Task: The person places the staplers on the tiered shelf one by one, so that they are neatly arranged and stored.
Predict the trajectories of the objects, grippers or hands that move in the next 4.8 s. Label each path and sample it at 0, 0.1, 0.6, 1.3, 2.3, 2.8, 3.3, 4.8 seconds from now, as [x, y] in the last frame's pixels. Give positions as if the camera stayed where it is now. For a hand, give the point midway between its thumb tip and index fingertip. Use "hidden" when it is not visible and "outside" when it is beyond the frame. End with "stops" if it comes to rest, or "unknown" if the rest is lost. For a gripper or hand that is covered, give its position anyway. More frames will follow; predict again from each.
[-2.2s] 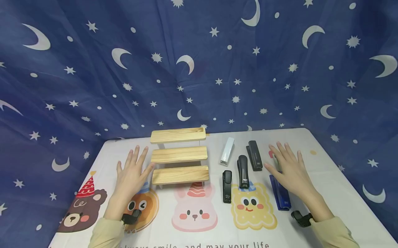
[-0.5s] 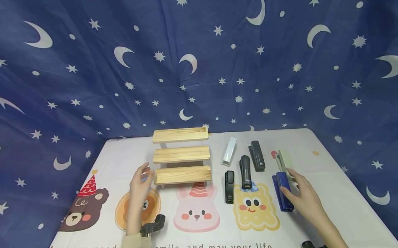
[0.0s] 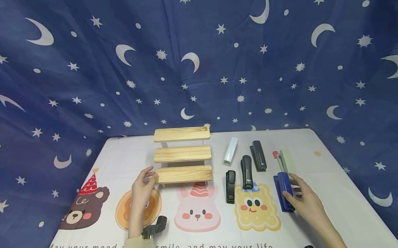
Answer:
blue stapler: [285, 192] [285, 191] [285, 191] [285, 191] [278, 179] [270, 168] [254, 153] [201, 125]
right hand: [286, 183] [286, 183] [285, 185] [286, 184] [280, 173] [270, 161] [256, 146] [201, 120]

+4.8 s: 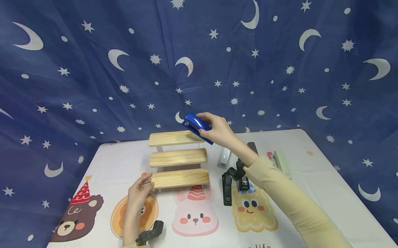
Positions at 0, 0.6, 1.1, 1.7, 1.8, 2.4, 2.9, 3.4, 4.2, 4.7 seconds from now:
blue stapler: [197, 127] [178, 125] [167, 126] [160, 130] [158, 131] [158, 135] stops
right hand: [197, 123] [177, 121] [166, 122] [157, 127] [156, 128] [154, 131] [155, 131] [156, 129] [164, 126] [176, 131]

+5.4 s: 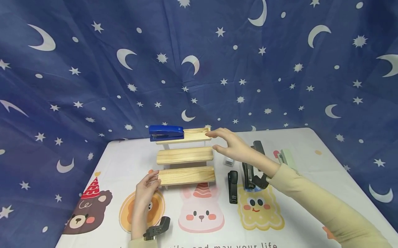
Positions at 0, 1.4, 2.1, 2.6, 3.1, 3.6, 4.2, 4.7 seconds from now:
right hand: [209, 141] [263, 151] [284, 155] [291, 155] [290, 157] stops

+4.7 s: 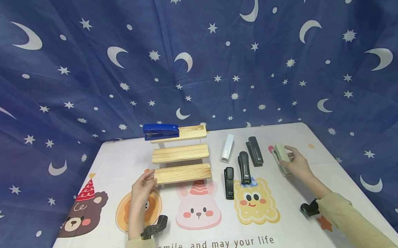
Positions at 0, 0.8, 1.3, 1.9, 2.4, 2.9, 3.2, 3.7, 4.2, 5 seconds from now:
pale green stapler: [282, 159] [278, 158] [272, 152] [270, 148] [267, 143] [257, 139] [251, 137] [240, 132] [230, 129] [215, 126]
right hand: [283, 154] [278, 151] [272, 146] [270, 142] [267, 138] [258, 133] [252, 131] [241, 127] [231, 124] [216, 121]

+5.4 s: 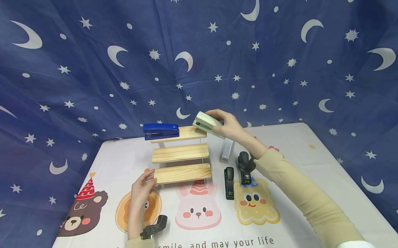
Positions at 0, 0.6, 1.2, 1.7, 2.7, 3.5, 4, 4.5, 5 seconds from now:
pale green stapler: [210, 125] [201, 127] [198, 128] stops
right hand: [209, 121] [200, 124] [196, 124] [194, 124] [193, 124] [200, 118] [214, 124] [232, 134] [249, 142]

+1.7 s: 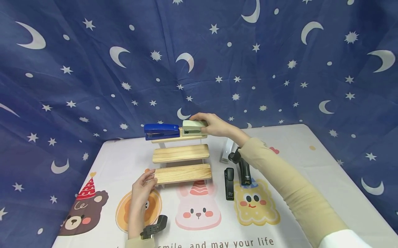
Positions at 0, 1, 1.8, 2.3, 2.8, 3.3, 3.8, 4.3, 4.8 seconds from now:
right hand: [195, 125] [193, 124] [200, 118] [215, 124] [233, 135] [250, 143] [259, 147] [263, 150] [260, 151]

